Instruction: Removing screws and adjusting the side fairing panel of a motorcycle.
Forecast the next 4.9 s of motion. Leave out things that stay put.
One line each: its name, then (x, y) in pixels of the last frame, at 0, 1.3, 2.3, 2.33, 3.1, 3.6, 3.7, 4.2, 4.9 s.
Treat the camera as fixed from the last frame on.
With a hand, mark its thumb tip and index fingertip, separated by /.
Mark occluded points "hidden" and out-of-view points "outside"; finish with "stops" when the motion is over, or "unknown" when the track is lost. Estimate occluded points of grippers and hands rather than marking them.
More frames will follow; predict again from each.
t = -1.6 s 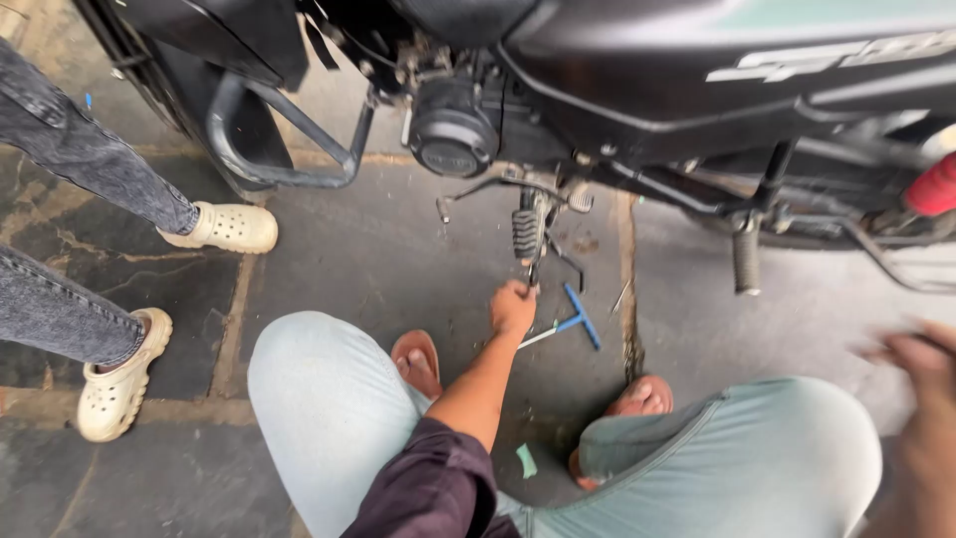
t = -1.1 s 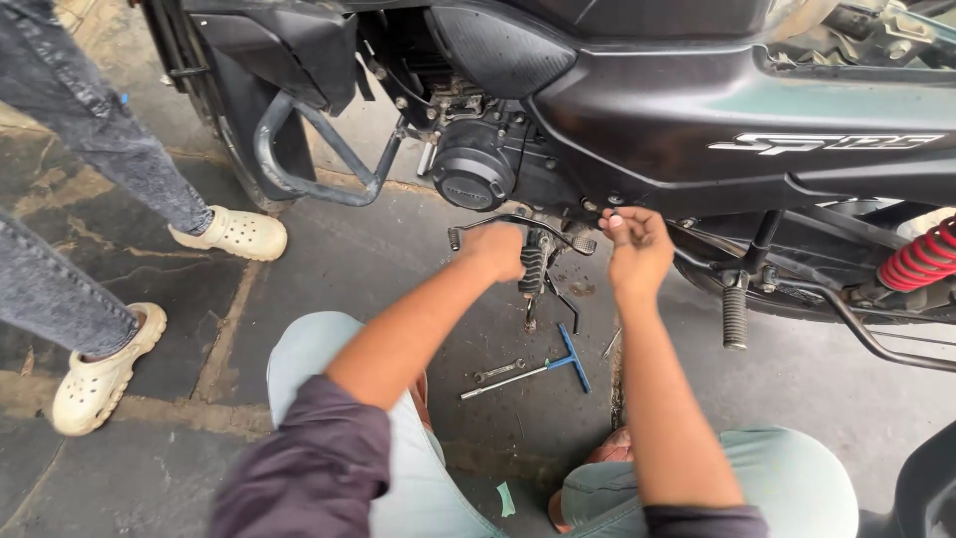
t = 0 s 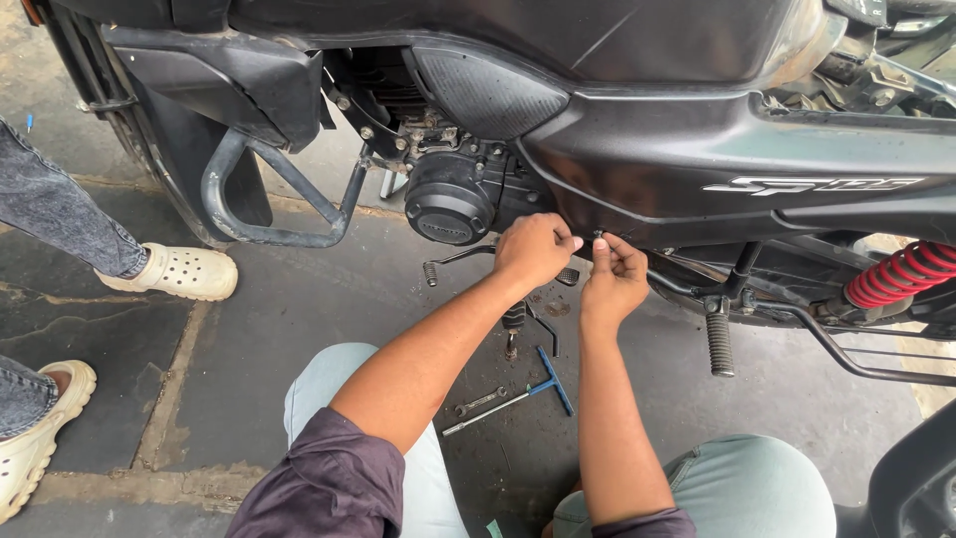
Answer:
left hand: (581, 242)/(567, 243) (588, 235)/(557, 227) (576, 240)/(555, 227) (576, 240)/(555, 227) (579, 237)/(555, 228) (577, 234)/(556, 226) (576, 229)/(558, 218) (573, 221)/(558, 207) (568, 227)/(553, 204)
right hand: (598, 241)/(604, 237) (602, 240)/(593, 245) (596, 239)/(600, 248) (596, 238)/(600, 248) (600, 234)/(586, 249) (602, 232)/(585, 245) (603, 234)/(581, 246) (603, 236)/(576, 243) (596, 236)/(584, 250)

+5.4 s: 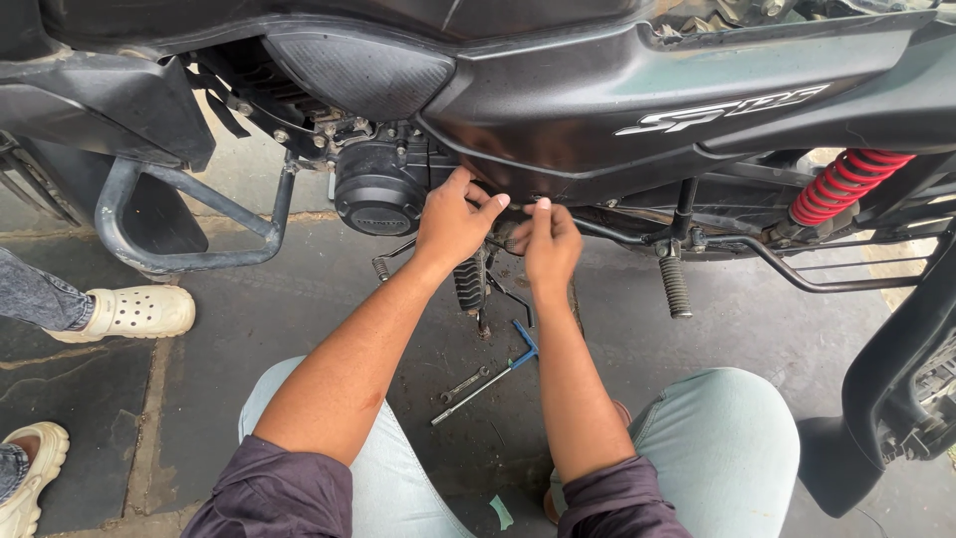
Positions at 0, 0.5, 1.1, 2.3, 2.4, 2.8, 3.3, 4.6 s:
left hand: (504, 200)/(488, 177) (507, 202)/(489, 183) (507, 204)/(490, 185) (500, 204)/(485, 183) (499, 204)/(486, 184) (482, 208)/(482, 185) (482, 208)/(482, 186) (531, 211)/(495, 223)
right hand: (546, 201)/(520, 212) (547, 201)/(526, 207) (542, 202)/(522, 213) (534, 202)/(550, 216) (533, 202)/(551, 219) (533, 200)/(520, 223) (538, 197)/(546, 217) (544, 204)/(572, 227)

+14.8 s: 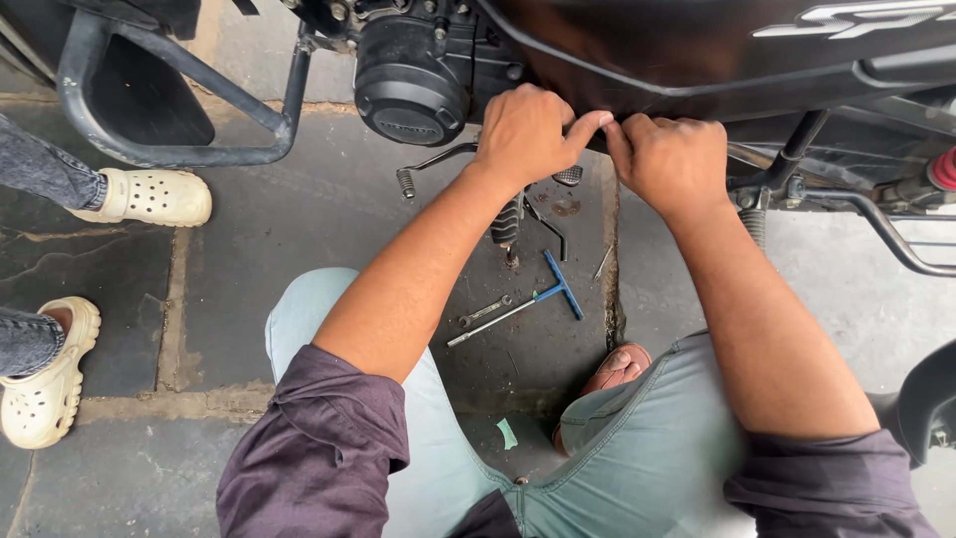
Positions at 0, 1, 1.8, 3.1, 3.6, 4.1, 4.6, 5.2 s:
left hand: (608, 117)/(550, 142) (592, 120)/(558, 142) (601, 113)/(550, 140) (604, 114)/(552, 141) (583, 130)/(555, 142) (573, 140)/(547, 141) (577, 139)/(547, 145) (581, 139)/(539, 146)

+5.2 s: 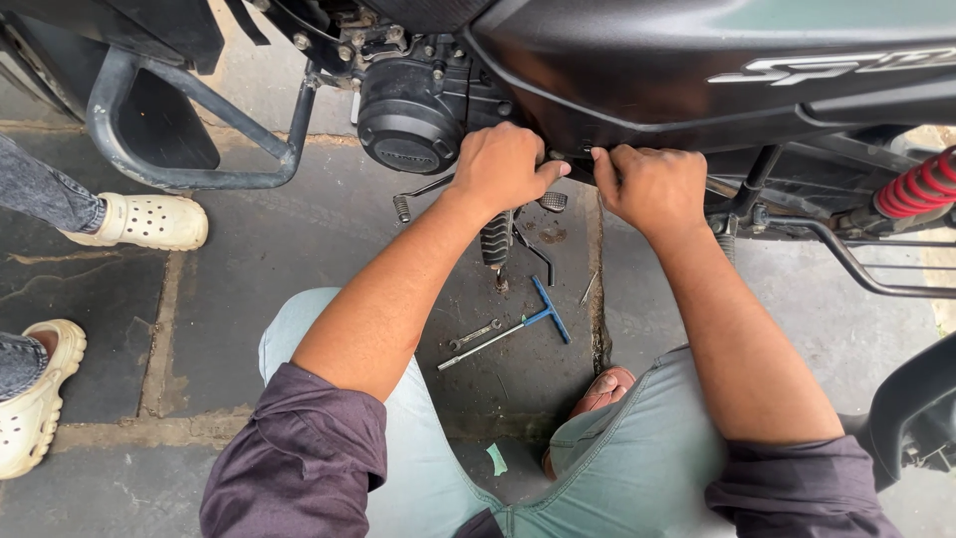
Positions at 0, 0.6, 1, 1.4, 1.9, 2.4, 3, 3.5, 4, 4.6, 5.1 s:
right hand: (598, 146)/(622, 175) (587, 152)/(620, 170) (594, 144)/(621, 175) (585, 146)/(616, 174) (586, 146)/(611, 172) (580, 155)/(611, 170) (588, 145)/(614, 175) (578, 153)/(613, 173) (593, 154)/(620, 173) (588, 146)/(613, 178) (574, 148)/(609, 176)

